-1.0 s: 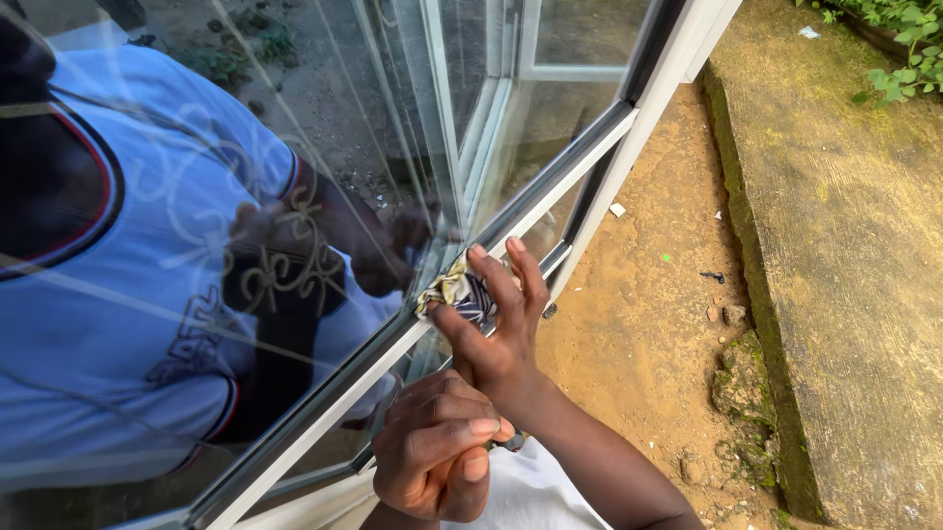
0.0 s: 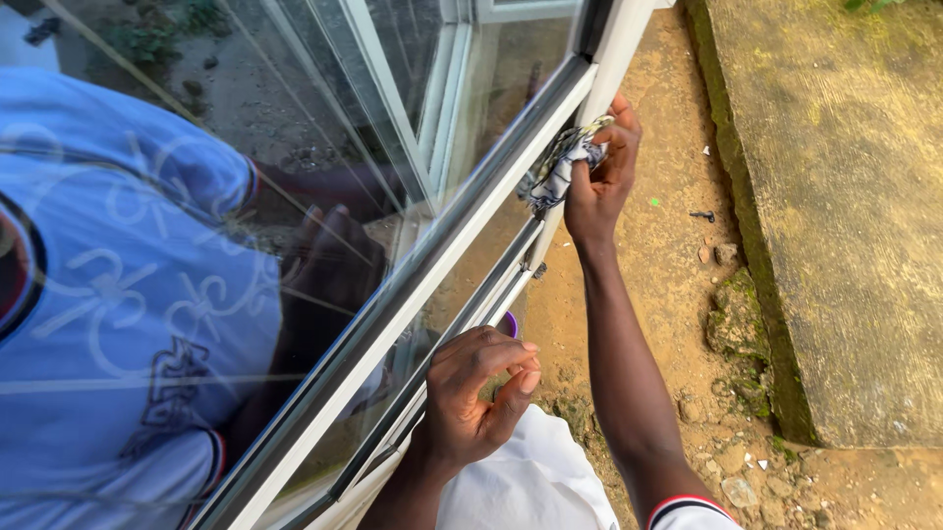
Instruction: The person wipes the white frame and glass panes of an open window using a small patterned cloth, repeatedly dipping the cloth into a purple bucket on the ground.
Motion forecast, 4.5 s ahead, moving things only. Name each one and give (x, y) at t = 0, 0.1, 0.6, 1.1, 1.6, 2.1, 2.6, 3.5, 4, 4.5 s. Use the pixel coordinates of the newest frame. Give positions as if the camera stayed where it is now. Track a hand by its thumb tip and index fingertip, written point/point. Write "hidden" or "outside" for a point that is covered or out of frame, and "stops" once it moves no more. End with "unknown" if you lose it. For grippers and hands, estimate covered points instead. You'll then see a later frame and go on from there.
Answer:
small patterned cloth: (561, 166) (555, 172) (582, 182) (595, 140) (545, 231) (543, 247) (555, 220) (547, 426) (496, 334) (470, 314)
left hand: (533, 369)/(529, 348) (536, 364)/(531, 344) (532, 362)/(528, 339) (543, 374)/(540, 350) (540, 379)/(538, 356) (521, 399)/(520, 380) (511, 420)/(508, 401) (552, 439)/(544, 431) (512, 388)/(496, 386) (506, 394)/(495, 396)
right hand: (585, 157)/(589, 142) (581, 156)/(587, 147) (607, 179)/(614, 167) (621, 115)/(620, 88) (543, 202)/(565, 205) (523, 224)/(551, 209) (551, 197)/(577, 193) (547, 427)/(543, 412) (498, 329)/(498, 325) (489, 320)/(492, 320)

